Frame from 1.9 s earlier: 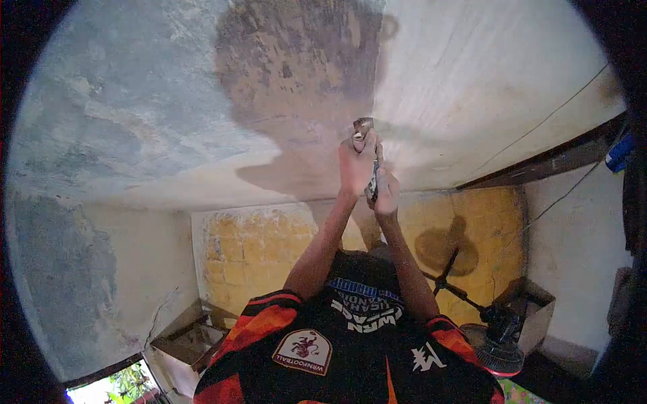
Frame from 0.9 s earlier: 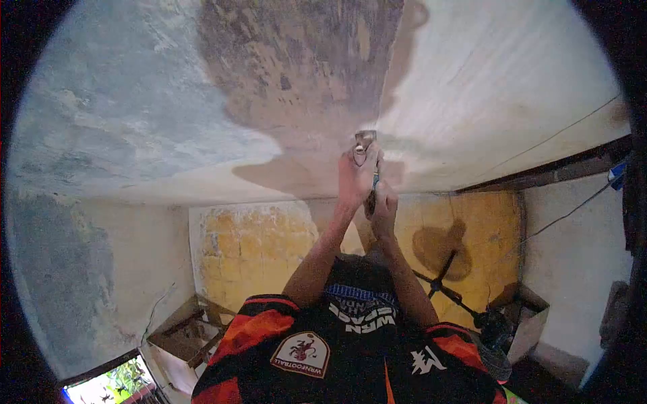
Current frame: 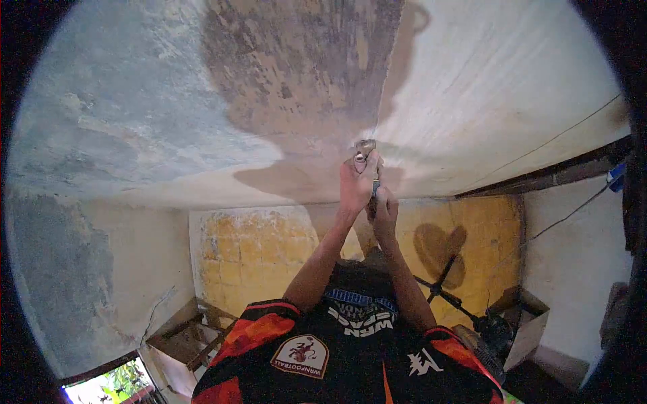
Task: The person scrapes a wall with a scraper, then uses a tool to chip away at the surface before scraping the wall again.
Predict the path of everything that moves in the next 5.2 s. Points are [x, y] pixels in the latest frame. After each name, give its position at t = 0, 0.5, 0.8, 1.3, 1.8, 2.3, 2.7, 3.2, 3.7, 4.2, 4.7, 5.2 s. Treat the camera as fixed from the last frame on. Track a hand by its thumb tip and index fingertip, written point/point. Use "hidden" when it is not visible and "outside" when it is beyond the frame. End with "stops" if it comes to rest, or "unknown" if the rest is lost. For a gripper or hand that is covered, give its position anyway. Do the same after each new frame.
metal scraper with paint-stained handle: [375, 178] [375, 175] [376, 176] [384, 160] [383, 168] [383, 170] [380, 159] [387, 161] [390, 148] [392, 144] [390, 148] [396, 149]
small roll of sandpaper: [360, 162] [360, 156] [360, 155] [362, 143] [362, 154] [362, 153] [357, 139] [362, 139] [361, 122] [365, 116] stops
left hand: [376, 152]/[379, 162] [376, 147]/[377, 163] [378, 147]/[380, 159] [381, 138]/[385, 150] [383, 138]/[388, 153] [384, 134]/[387, 154] [382, 126]/[383, 147] [389, 127]/[393, 148] [389, 112]/[393, 138] [389, 103]/[385, 137] [396, 96]/[401, 122] [399, 103]/[404, 130]
right hand: [382, 186]/[371, 196] [385, 183]/[372, 200] [385, 183]/[370, 189] [392, 172]/[381, 156] [392, 180]/[377, 193] [393, 184]/[378, 199] [388, 175]/[368, 181] [393, 178]/[376, 192] [401, 163]/[377, 179] [401, 166]/[380, 177] [404, 160]/[379, 159] [404, 168]/[386, 184]

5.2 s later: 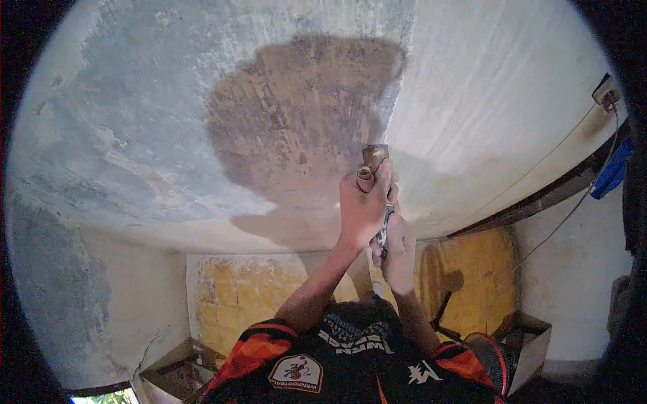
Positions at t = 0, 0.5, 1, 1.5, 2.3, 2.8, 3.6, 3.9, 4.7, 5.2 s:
metal scraper with paint-stained handle: [387, 201] [392, 192] [393, 186] [392, 194] [392, 191] [396, 194] [395, 196] [390, 203] [400, 182] [396, 182]
small roll of sandpaper: [365, 179] [369, 162] [368, 150] [366, 164] [366, 159] [369, 163] [369, 171] [368, 181] [369, 154] [367, 151]
left hand: [389, 164]/[393, 186] [386, 150]/[388, 173] [388, 136]/[392, 164] [393, 150]/[396, 177] [390, 149]/[393, 175] [396, 152]/[398, 178] [399, 157]/[406, 171] [391, 167]/[396, 176] [399, 136]/[406, 153] [396, 134]/[402, 155]
right hand: [395, 215]/[380, 229] [400, 206]/[378, 215] [402, 206]/[387, 227] [402, 210]/[380, 228] [400, 208]/[378, 200] [401, 213]/[381, 223] [395, 232]/[405, 200] [387, 236]/[389, 213] [398, 221]/[397, 195] [398, 216]/[398, 188]

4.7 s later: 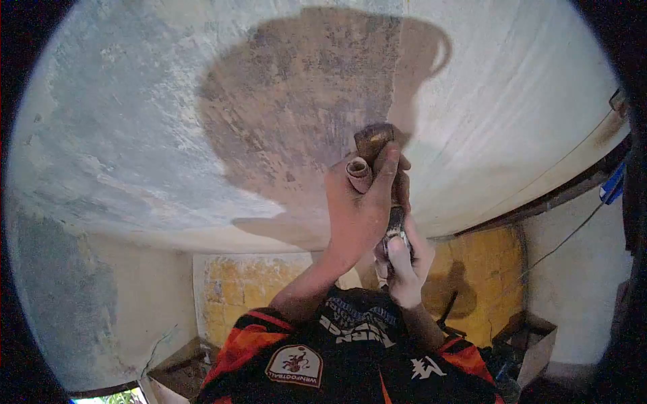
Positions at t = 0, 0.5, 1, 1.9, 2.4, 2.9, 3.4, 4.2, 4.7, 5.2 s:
metal scraper with paint-stained handle: [395, 202] [390, 202] [390, 211] [400, 193] [386, 206] [406, 196] [417, 186] [428, 151] [421, 176] [411, 186]
small roll of sandpaper: [359, 174] [357, 170] [354, 171] [355, 153] [350, 175] [361, 150] [362, 118] [362, 70] [360, 103] [354, 117]
left hand: [393, 153]/[402, 172] [391, 150]/[397, 173] [389, 153]/[397, 177] [396, 127]/[404, 150] [382, 151]/[389, 172] [412, 127]/[415, 154] [418, 100]/[424, 134] [426, 41]/[435, 86] [409, 67]/[414, 97] [390, 36]/[408, 62]
right hand: [393, 242]/[395, 211] [392, 241]/[395, 205] [393, 251]/[393, 215] [394, 241]/[399, 206] [390, 245]/[394, 209] [405, 247]/[411, 202] [419, 242]/[423, 191] [432, 218]/[422, 171] [415, 233]/[421, 175] [423, 233]/[422, 171]

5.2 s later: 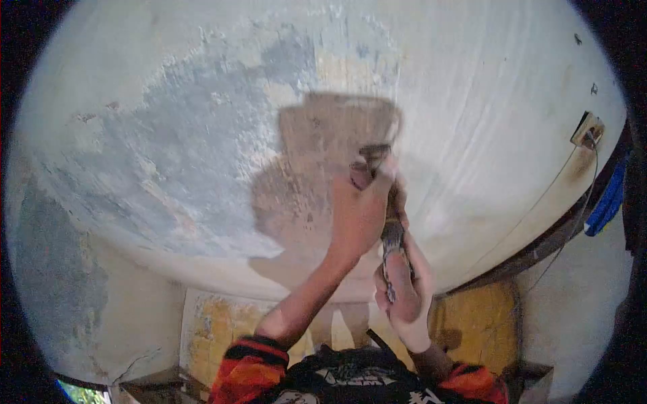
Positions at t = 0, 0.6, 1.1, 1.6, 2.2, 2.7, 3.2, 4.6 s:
metal scraper with paint-stained handle: [391, 216] [404, 200] [408, 186] [404, 183] [407, 192] [411, 176] [401, 368] [359, 288]
small roll of sandpaper: [361, 176] [372, 140] [370, 114] [368, 108] [369, 119] [373, 94] hidden [347, 279]
left hand: [384, 131]/[393, 145] [414, 118]/[418, 130] [409, 106]/[412, 116] [411, 108]/[415, 131] [412, 107]/[416, 125] [414, 97]/[417, 117] [284, 370]/[282, 365] [359, 269]/[366, 274]
right hand: [398, 243]/[401, 212] [411, 226]/[411, 188] [418, 213]/[414, 174] [415, 228]/[406, 185] [418, 222]/[409, 182] [423, 224]/[412, 183] [397, 370]/[403, 367] [364, 289]/[354, 296]

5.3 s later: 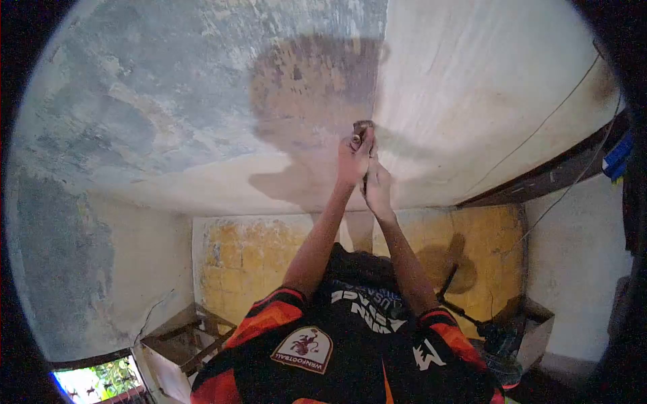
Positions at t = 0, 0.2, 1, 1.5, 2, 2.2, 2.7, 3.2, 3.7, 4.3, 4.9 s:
metal scraper with paint-stained handle: [367, 160] [369, 169] [369, 162] [370, 167] [371, 158] [373, 159] [377, 115] [376, 160] [375, 156] [377, 155] [377, 151]
small roll of sandpaper: [356, 142] [359, 152] [356, 143] [358, 149] [358, 138] [360, 140] [358, 87] [358, 139] [357, 137] [358, 136] [358, 129]
left hand: [370, 132]/[372, 147] [371, 141]/[373, 155] [370, 133]/[373, 148] [372, 134]/[375, 152] [374, 125]/[377, 143] [376, 124]/[378, 143] [380, 81]/[383, 106] [377, 127]/[385, 134] [373, 124]/[379, 138] [376, 120]/[380, 133] [376, 110]/[380, 130]
right hand: [371, 162]/[363, 175] [374, 169]/[366, 184] [375, 161]/[366, 182] [376, 165]/[369, 186] [378, 157]/[367, 178] [377, 158]/[367, 177] [384, 124]/[373, 147] [379, 180]/[381, 169] [379, 176]/[380, 160] [381, 174]/[381, 161] [381, 170]/[385, 157]

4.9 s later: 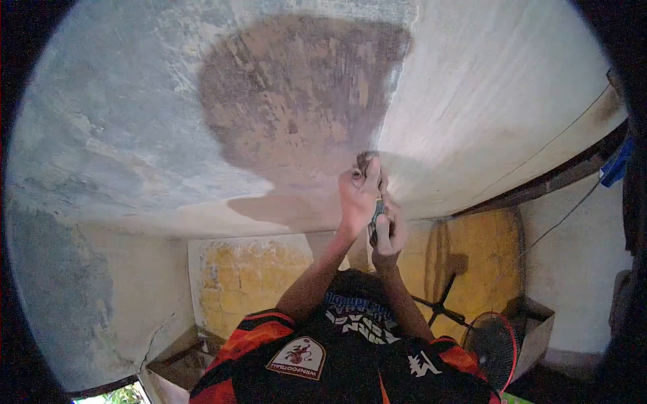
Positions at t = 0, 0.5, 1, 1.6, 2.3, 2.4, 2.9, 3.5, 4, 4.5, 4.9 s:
metal scraper with paint-stained handle: [378, 197] [378, 195] [381, 194] [381, 189] [391, 160] [388, 180] [383, 175] [386, 176] [396, 168] [391, 176] [391, 173]
small roll of sandpaper: [358, 178] [359, 176] [359, 173] [359, 167] [360, 129] [361, 152] [356, 144] [355, 148] [366, 145] stops
left hand: [378, 156]/[381, 177] [378, 155]/[382, 176] [379, 154]/[384, 177] [382, 143]/[386, 168] [389, 116]/[393, 145] [392, 123]/[395, 150] [386, 116]/[389, 145] [391, 126]/[400, 146] [400, 119]/[409, 134] [394, 126]/[404, 144] [394, 123]/[403, 144]
right hand: [382, 214]/[385, 199] [384, 214]/[384, 198] [386, 214]/[386, 196] [387, 207]/[386, 193] [398, 190]/[394, 173] [399, 202]/[401, 183] [394, 199]/[394, 183] [396, 208]/[396, 190] [405, 198]/[402, 184] [400, 204]/[398, 189] [401, 199]/[401, 180]

